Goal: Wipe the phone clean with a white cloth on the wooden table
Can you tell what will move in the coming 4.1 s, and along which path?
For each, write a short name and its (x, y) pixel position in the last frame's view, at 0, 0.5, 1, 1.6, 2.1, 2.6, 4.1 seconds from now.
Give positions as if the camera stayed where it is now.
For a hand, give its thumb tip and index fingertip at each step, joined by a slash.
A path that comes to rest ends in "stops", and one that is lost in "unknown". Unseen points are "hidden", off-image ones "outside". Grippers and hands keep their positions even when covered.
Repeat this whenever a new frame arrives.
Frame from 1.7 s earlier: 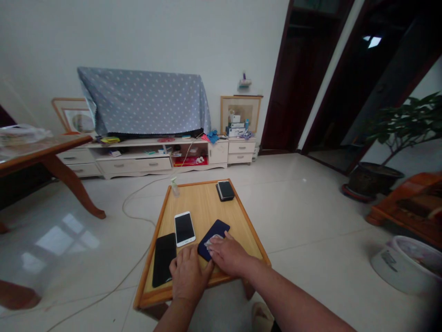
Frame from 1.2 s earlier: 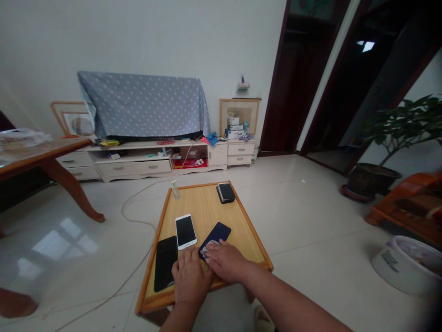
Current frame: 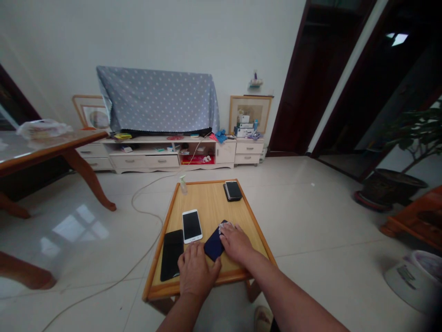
small white cloth: (223, 228) (217, 230) (213, 240) (222, 244) (226, 243) hidden (223, 224)
right hand: (221, 237)/(218, 228) (215, 241)/(211, 232) (212, 253)/(206, 245) (222, 254)/(217, 252) (225, 254)/(220, 251) unknown

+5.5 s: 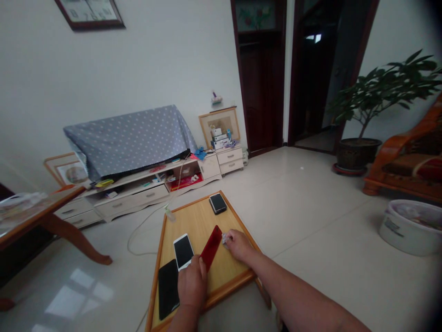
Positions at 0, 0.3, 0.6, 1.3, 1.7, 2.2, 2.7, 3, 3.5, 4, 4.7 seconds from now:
red smartphone with dark screen: (211, 247) (211, 253) (210, 255) (209, 261) (205, 264) (200, 267) (201, 259) stops
small white cloth: (225, 240) (225, 239) (217, 246) (213, 249) (211, 253) (202, 273) (200, 269) (207, 248) (204, 253) (201, 257) (201, 242)
left hand: (201, 261)/(204, 263) (196, 262)/(201, 264) (195, 265)/(199, 267) (197, 270)/(199, 273) (207, 282)/(196, 274) (200, 288)/(193, 280) (199, 282)/(194, 273) (201, 281)/(194, 272) (200, 280)/(194, 271) (201, 280)/(194, 267) (202, 278)/(193, 265)
right hand: (229, 240)/(227, 242) (229, 241)/(225, 239) (220, 250)/(217, 253) (215, 253)/(212, 252) (214, 264)/(208, 254) (208, 284)/(200, 274) (203, 278)/(197, 276) (207, 256)/(203, 253) (204, 261)/(200, 257) (203, 266)/(198, 260) (203, 253)/(198, 246)

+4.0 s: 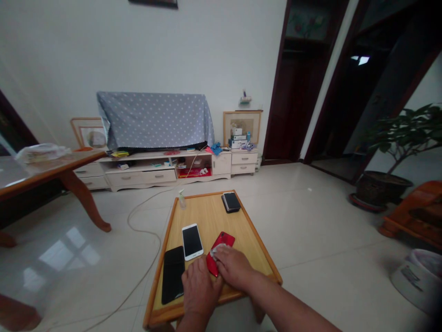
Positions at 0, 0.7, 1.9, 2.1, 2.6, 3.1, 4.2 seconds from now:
small white cloth: (217, 251) (217, 235) (214, 263) (229, 242) (226, 247) (221, 255) (222, 251)
right hand: (219, 261)/(212, 253) (219, 247)/(213, 238) (219, 268)/(212, 259) (228, 256)/(223, 245) (227, 259)/(222, 246) (222, 267)/(217, 254) (224, 262)/(218, 254)

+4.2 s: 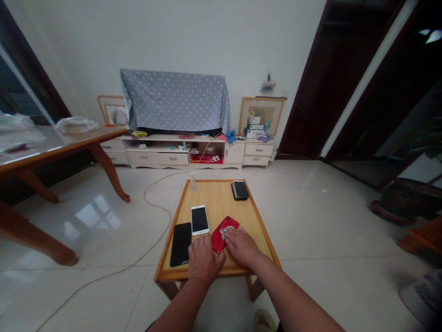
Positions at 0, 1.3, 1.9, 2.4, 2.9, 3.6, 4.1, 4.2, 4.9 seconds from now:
small white cloth: (227, 231) (233, 229) (233, 229) (235, 229) (236, 230) (237, 231) (236, 231) (237, 233) (248, 225)
left hand: (220, 250)/(212, 240) (222, 246)/(212, 238) (224, 247)/(212, 241) (227, 246)/(214, 244) (232, 246)/(217, 244) (228, 248)/(215, 240) (224, 247)/(219, 237) (223, 246)/(221, 238) (227, 242)/(223, 237)
right hand: (228, 241)/(222, 234) (230, 239)/(228, 233) (231, 240)/(229, 231) (234, 240)/(231, 233) (235, 240)/(231, 231) (237, 241)/(232, 234) (238, 241)/(232, 234) (240, 238)/(234, 237) (251, 221)/(247, 221)

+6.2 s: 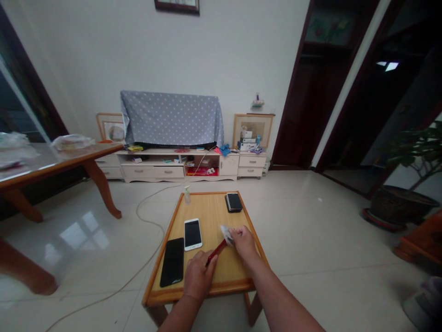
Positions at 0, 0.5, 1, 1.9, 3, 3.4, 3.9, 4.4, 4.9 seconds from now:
red smartphone with dark screen: (218, 250) (220, 247) (223, 243) (219, 242) (220, 239) (215, 247) (222, 239) (215, 247) (215, 247)
small white cloth: (227, 234) (215, 246) (212, 248) (213, 245) (217, 240) (223, 232) (223, 237) (225, 233) (228, 229)
right hand: (230, 230)/(234, 236) (221, 241)/(225, 244) (216, 247)/(215, 246) (211, 261)/(202, 255) (215, 261)/(207, 247) (222, 251)/(214, 237) (218, 259)/(209, 244) (221, 257)/(213, 240) (223, 252)/(216, 235)

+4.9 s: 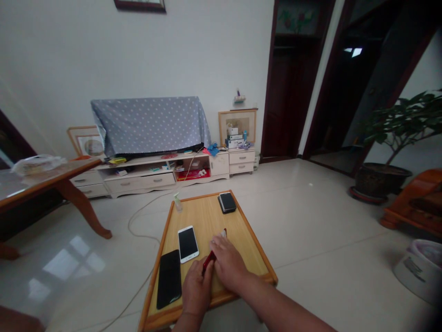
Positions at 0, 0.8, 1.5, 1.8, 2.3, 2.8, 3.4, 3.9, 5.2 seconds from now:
red smartphone with dark screen: (211, 256) (215, 250) (206, 262) (207, 263) (202, 264) stops
small white cloth: (222, 235) (226, 230) (208, 250) (208, 243) (199, 252) (203, 244) (196, 253) (197, 252) (200, 248)
left hand: (211, 265)/(211, 258) (209, 264)/(209, 258) (211, 269)/(208, 259) (207, 269)/(208, 262) (204, 272)/(207, 265) stops
right hand: (219, 261)/(210, 244) (225, 230)/(222, 228) (207, 256)/(199, 252) (217, 242)/(211, 235) (200, 249)/(198, 251) (201, 245)/(200, 249) (198, 249)/(197, 253) (199, 248)/(198, 252) (200, 247)/(198, 249)

